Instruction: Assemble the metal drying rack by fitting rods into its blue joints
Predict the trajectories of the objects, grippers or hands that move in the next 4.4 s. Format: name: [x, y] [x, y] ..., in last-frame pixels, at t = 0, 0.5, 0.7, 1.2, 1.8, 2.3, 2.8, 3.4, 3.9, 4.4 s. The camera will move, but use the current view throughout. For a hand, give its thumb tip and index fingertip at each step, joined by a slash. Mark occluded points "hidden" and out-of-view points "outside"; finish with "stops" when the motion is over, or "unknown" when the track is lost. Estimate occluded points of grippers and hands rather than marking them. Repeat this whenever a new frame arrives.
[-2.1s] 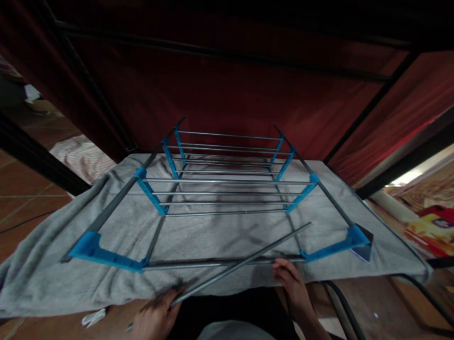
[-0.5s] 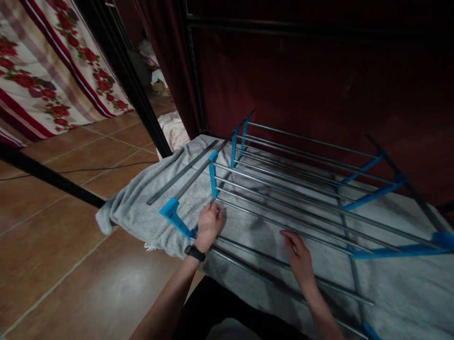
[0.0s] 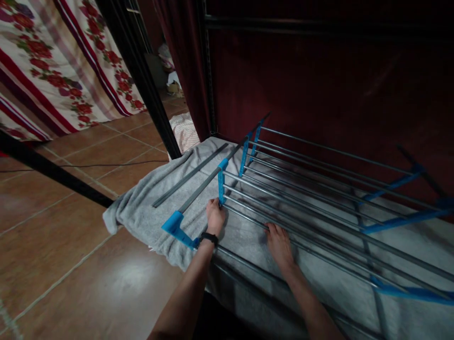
metal rod: [259, 270] [259, 270] [259, 270] [259, 270] [259, 270] [259, 270] [259, 270] [266, 259] [272, 264] [277, 268]
right hand: [268, 232]/[264, 228] [268, 231]/[265, 227] [268, 231]/[265, 228] [267, 231]/[264, 227] [268, 230]/[264, 227] [265, 226]/[262, 223] [292, 275]/[288, 257] [309, 292]/[303, 284] [328, 312]/[320, 303] [344, 328]/[332, 314]

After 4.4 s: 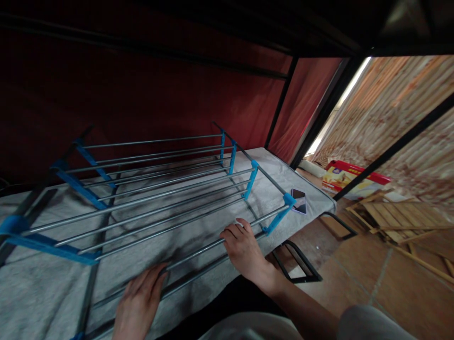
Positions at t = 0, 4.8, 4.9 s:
metal rod: [202, 250] [197, 260] [204, 257]
right hand: [226, 240]/[219, 240] [192, 266]/[180, 269] [196, 265]/[180, 269]

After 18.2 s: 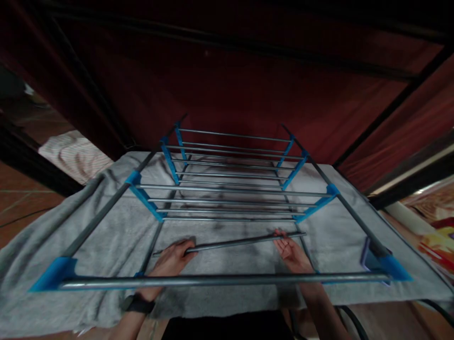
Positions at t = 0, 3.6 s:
metal rod: [231, 244] [230, 258]
left hand: [193, 252]/[195, 253] [206, 266]/[208, 257]
right hand: [283, 238]/[283, 235] [290, 260]/[291, 258]

